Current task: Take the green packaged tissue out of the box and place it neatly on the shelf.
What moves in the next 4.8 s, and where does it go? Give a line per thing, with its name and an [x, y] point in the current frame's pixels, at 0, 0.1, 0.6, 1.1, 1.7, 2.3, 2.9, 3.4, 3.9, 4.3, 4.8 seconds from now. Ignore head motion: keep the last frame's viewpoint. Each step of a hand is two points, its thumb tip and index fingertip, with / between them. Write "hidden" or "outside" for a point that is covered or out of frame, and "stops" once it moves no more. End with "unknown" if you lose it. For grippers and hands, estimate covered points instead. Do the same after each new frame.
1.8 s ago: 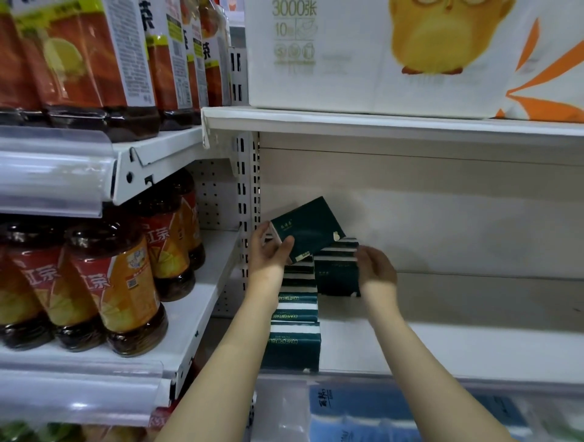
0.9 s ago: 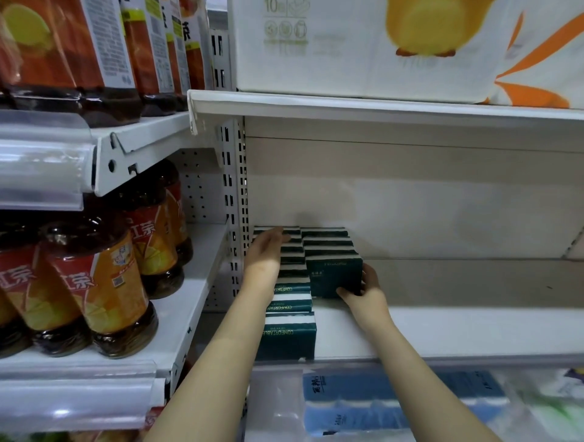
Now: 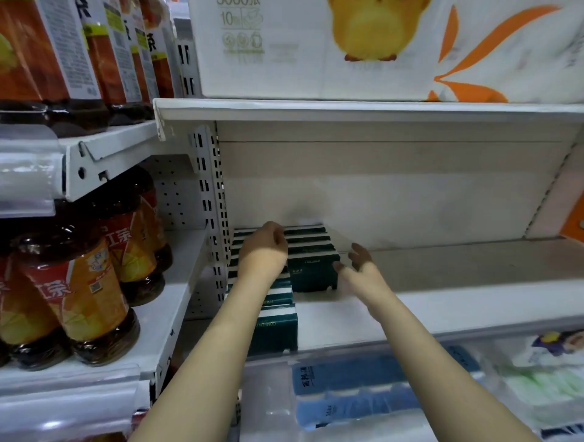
left hand: [280, 234]/[284, 230] [290, 222]/[295, 215] [456, 276]/[452, 256] outside/[491, 419] outside outside outside outside outside outside outside
right hand: [334, 262]/[352, 243] [355, 246]/[358, 232] [518, 284]/[502, 266] outside/[543, 431] outside outside outside outside outside outside outside

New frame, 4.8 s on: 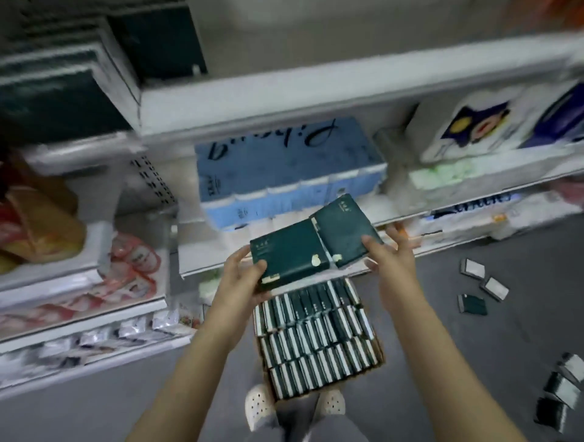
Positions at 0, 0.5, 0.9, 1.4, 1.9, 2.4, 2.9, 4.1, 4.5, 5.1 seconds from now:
green tissue pack: [289, 253] [262, 172] [160, 130] outside outside outside outside [121, 40] [116, 36] [116, 17]
green tissue pack: [347, 230] [360, 132] [295, 79] [182, 49] [157, 52] [167, 61] [156, 35] stops
left hand: [262, 263]/[255, 247] [219, 195]/[190, 142] [118, 167]/[54, 94] outside outside outside outside [83, 10]/outside outside outside
right hand: [365, 237]/[383, 227] [395, 133]/[406, 114] [334, 75]/[339, 50] [208, 41]/[207, 9] [174, 55]/[176, 10] [170, 70]/[186, 34] outside [173, 76]/[176, 9] [155, 73]/[181, 8] outside

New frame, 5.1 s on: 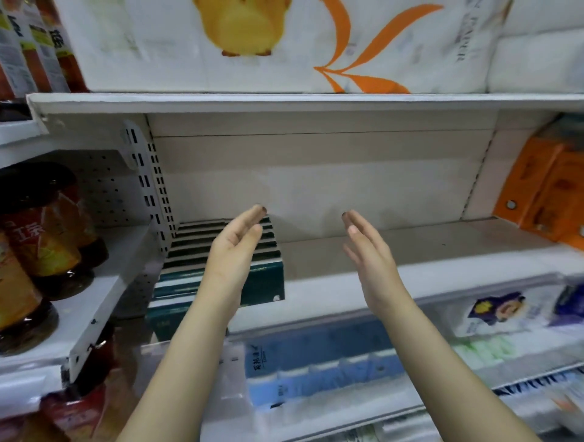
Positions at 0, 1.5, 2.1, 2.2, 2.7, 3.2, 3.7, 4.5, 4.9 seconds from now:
left hand: [260, 227]/[262, 203] outside outside outside outside outside outside outside outside
right hand: [345, 228]/[347, 209] outside outside outside outside outside outside outside outside

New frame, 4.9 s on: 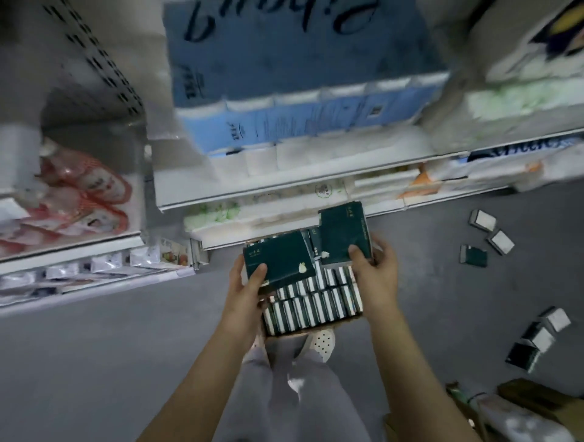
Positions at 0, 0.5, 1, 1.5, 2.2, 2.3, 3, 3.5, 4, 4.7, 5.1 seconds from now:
green tissue pack: [279, 261] [265, 195] hidden hidden hidden hidden hidden hidden hidden hidden outside
green tissue pack: [345, 232] [388, 98] hidden hidden outside outside outside outside outside stops
left hand: [266, 267]/[250, 251] [233, 231]/[185, 169] unknown
right hand: [351, 246]/[368, 233] [478, 77]/[491, 49] unknown

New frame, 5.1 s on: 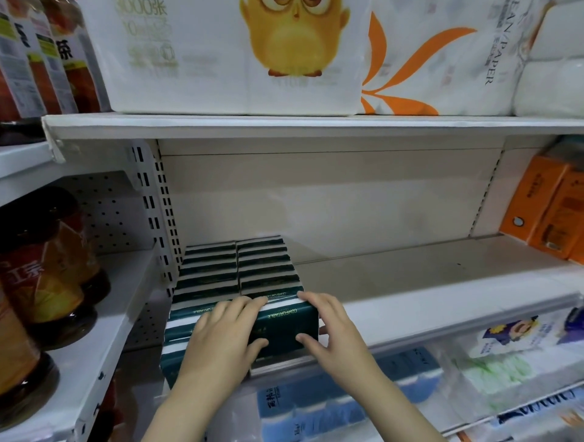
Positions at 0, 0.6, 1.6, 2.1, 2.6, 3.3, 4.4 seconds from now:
green tissue pack: [284, 326] [281, 337] [278, 345] [284, 346] stops
left hand: [275, 328]/[271, 280] [265, 374]/[255, 311] [279, 323]/[256, 277] [323, 323]/[313, 283] [458, 439]/[431, 392] outside outside
right hand: [298, 333]/[294, 291] [291, 344]/[286, 301] [290, 335]/[289, 295] [370, 318]/[358, 288] [534, 405]/[511, 376] outside outside

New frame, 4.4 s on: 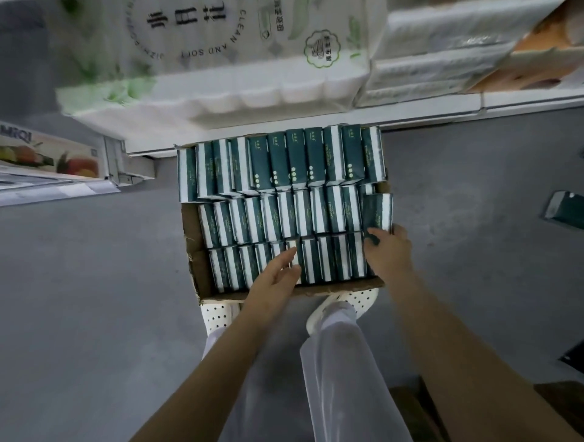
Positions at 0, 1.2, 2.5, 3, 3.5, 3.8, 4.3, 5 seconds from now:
green tissue pack: [378, 214] [317, 220] hidden hidden hidden hidden hidden hidden
left hand: [296, 264]/[295, 245] [299, 227]/[291, 221] unknown
right hand: [371, 238]/[370, 229] [370, 177]/[363, 169] unknown

